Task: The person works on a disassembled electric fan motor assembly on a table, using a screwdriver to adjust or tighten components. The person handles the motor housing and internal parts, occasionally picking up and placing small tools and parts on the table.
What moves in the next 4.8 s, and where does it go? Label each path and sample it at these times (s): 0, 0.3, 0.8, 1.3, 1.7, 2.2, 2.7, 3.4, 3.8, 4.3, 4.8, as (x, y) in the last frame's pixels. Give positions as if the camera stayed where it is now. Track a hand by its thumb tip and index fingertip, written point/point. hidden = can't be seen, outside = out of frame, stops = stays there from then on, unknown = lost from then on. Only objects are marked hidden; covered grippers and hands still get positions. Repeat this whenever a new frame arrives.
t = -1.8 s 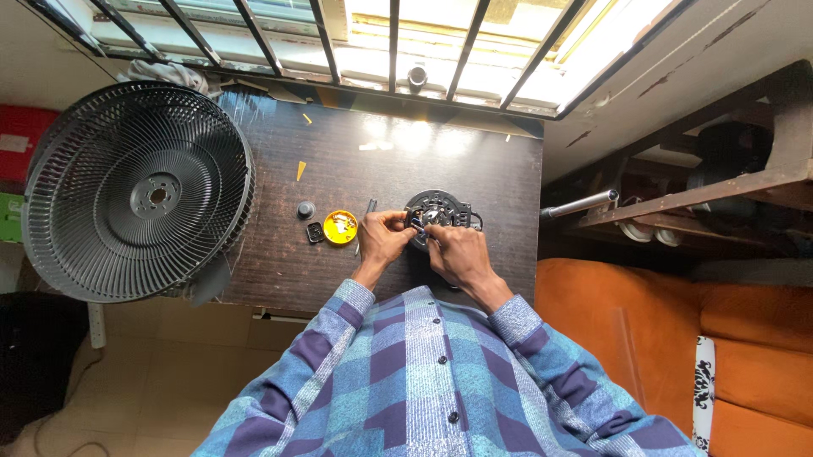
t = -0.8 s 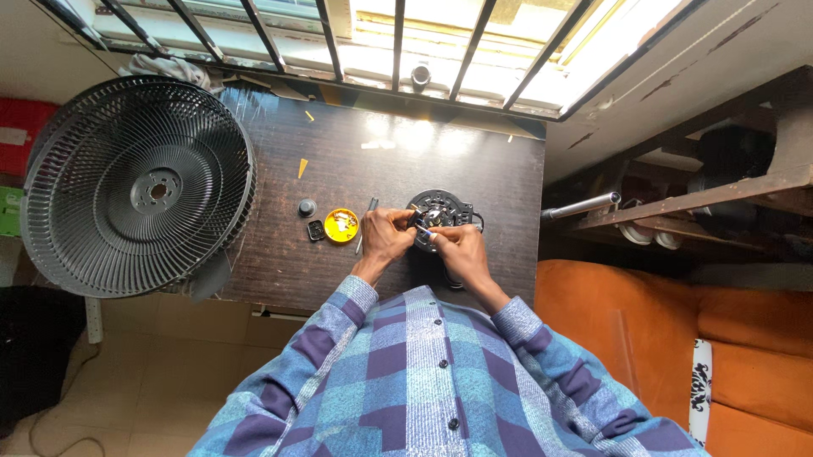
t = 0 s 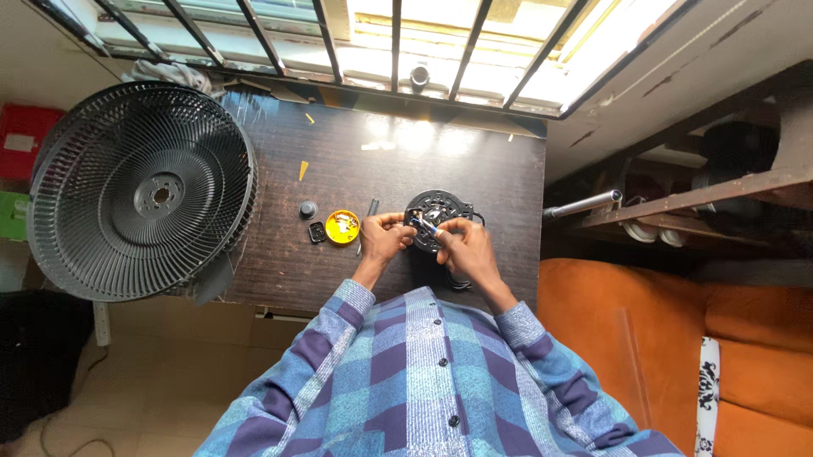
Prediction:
blue and white screwdriver: (433, 230) (436, 227) (435, 228) (437, 229) (434, 219) (368, 196) (347, 184) stops
open black power plug on cord: (413, 220) (416, 221) (420, 223) (421, 224) (413, 225) (400, 238) (418, 226) (424, 231) stops
left hand: (412, 230)/(409, 217) (414, 231)/(409, 216) (415, 231)/(412, 215) (416, 233)/(416, 217) (410, 231)/(409, 224) (396, 238)/(400, 236) (416, 233)/(414, 225) (425, 241)/(425, 233) (426, 241)/(426, 231) (422, 238)/(419, 227) (416, 226)/(418, 228)
right hand: (441, 232)/(438, 233) (440, 230)/(441, 226) (440, 231)/(443, 227) (447, 229)/(444, 235) (449, 227)/(436, 219) (367, 197)/(370, 189) (433, 215)/(427, 208) (431, 228)/(432, 225) (431, 227)/(435, 226) (439, 232)/(442, 225) (433, 234)/(436, 235)

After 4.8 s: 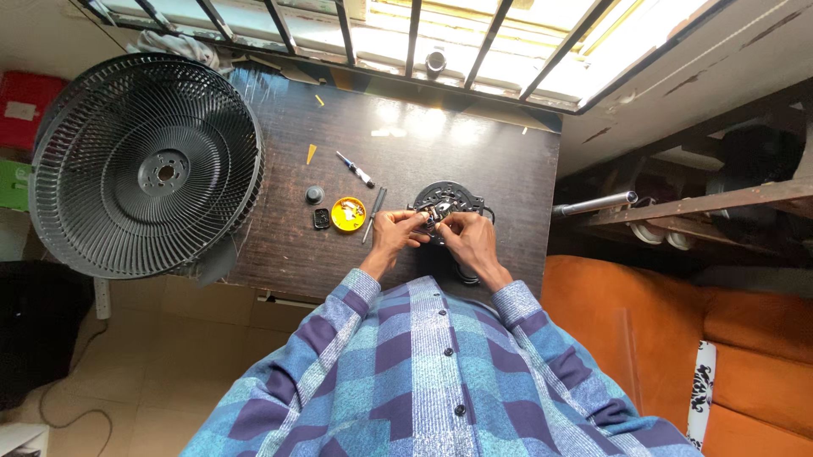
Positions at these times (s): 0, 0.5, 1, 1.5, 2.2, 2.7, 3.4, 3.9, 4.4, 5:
open black power plug on cord: (432, 217) (429, 216) (433, 216) (432, 216) (429, 216) (423, 216) (425, 222) (429, 224) (420, 222) (381, 240)
left hand: (424, 215)/(425, 217) (421, 212)/(427, 220) (426, 217)/(429, 220) (429, 220)/(431, 223) (425, 219)/(428, 224) (421, 221)/(422, 223) (425, 230)/(427, 230) (429, 235)/(428, 230) (422, 229)/(423, 230) (387, 245)/(387, 246)
right hand: (441, 225)/(443, 226) (440, 225)/(440, 223) (439, 223)/(441, 228) (442, 224)/(442, 221) (446, 220)/(442, 216) (442, 230)/(443, 233) (439, 233)/(437, 230) (441, 231)/(438, 234) (430, 232)/(431, 235) (422, 239)/(422, 238)

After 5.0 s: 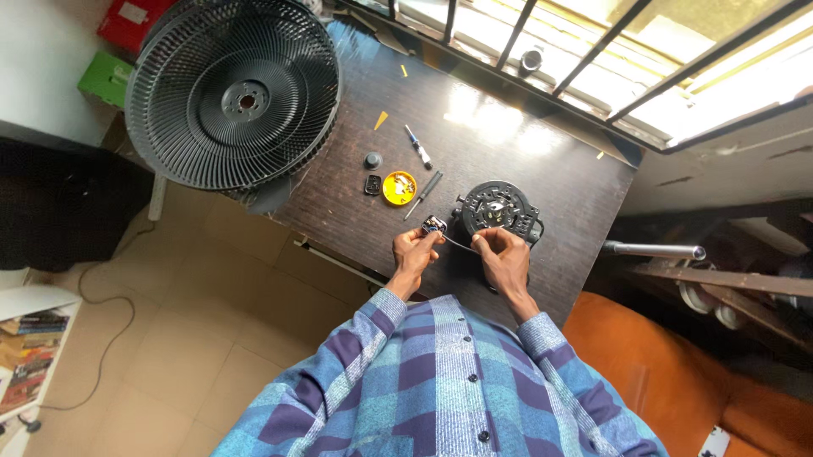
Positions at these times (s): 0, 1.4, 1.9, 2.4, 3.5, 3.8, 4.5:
open black power plug on cord: (433, 227) (412, 235) (404, 245) (411, 238) (415, 235) (436, 228) (444, 225)
small white fuse: hidden hidden hidden hidden (416, 183) (463, 215) (478, 231)
left hand: (438, 233)/(437, 235) (418, 241)/(419, 243) (409, 250)/(410, 251) (415, 245)/(417, 246) (420, 242)/(421, 241) (439, 235)/(439, 233) (448, 234)/(447, 232)
right hand: (478, 237)/(477, 237) (426, 216)/(427, 208) (409, 191)/(407, 182) (433, 206)/(437, 205) (423, 186)/(419, 190) (474, 217)/(463, 220) (485, 232)/(480, 227)

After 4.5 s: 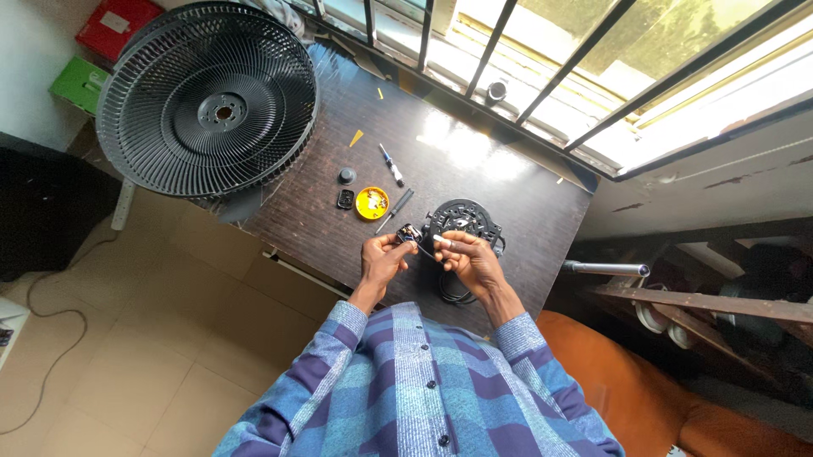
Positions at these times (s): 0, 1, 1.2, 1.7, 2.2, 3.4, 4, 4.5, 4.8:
small white fuse: (441, 240) (423, 237) stops
left hand: (413, 243)/(412, 242) (404, 228)/(416, 235) (408, 230)/(417, 236) (418, 249)/(417, 237) (422, 244)/(420, 234) stops
right hand: (447, 241)/(443, 236) (430, 238)/(430, 230) (431, 238)/(430, 230) (429, 240)/(428, 232) (429, 239)/(433, 232) (426, 244)/(427, 246) (423, 243)/(426, 247) (424, 239)/(422, 235) (425, 237)/(423, 243)

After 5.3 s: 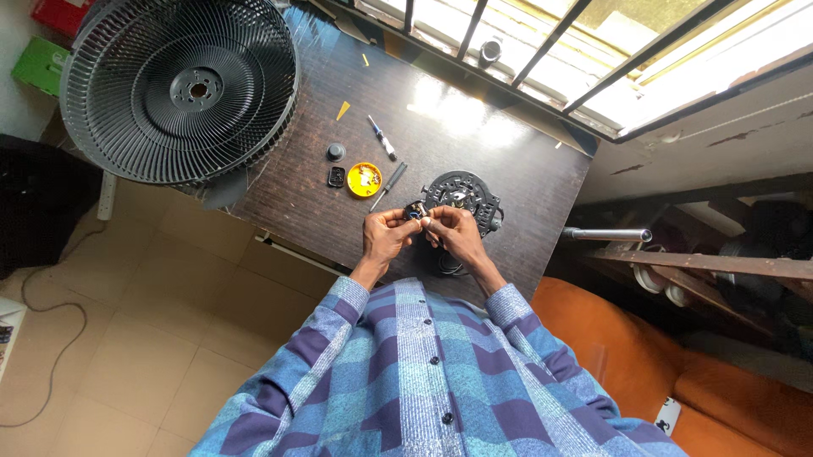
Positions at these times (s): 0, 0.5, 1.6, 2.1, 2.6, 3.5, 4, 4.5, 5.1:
small white fuse: (424, 218) (431, 216) (418, 215) (416, 219) (422, 213) (423, 214) (421, 214) (416, 213) (446, 205)
right hand: (425, 220)/(424, 223) (431, 215)/(427, 222) (427, 216)/(419, 214) (418, 226)/(418, 219) (425, 217)/(421, 218) (428, 216)/(424, 219) (425, 216)/(422, 217) (419, 217)/(421, 210) (449, 206)/(439, 202)

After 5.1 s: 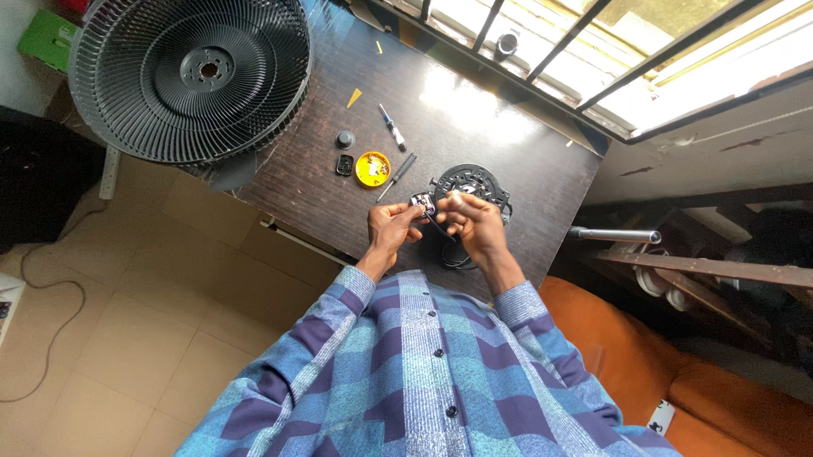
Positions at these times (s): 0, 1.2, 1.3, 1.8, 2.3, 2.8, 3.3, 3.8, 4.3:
open black power plug on cord: (422, 206) (423, 204) (423, 205) (425, 207) (429, 203) (429, 201) (423, 201) (392, 214) (376, 215)
small white fuse: (455, 198) (460, 194) (452, 199) (434, 213) (437, 206) (436, 205) (431, 205) (400, 216) hidden
left hand: (420, 208)/(423, 211) (421, 207)/(424, 210) (421, 207)/(424, 210) (422, 208)/(426, 212) (426, 212)/(431, 209) (431, 213)/(432, 204) (424, 213)/(427, 205) (393, 222)/(396, 218) (377, 222)/(380, 220)
right hand: (458, 198)/(448, 195) (470, 198)/(463, 192) (464, 203)/(457, 194) (439, 213)/(448, 198) (442, 211)/(445, 206) (441, 210)/(443, 209) (435, 211)/(438, 208) (403, 220)/(406, 218) (391, 170)/(384, 164)

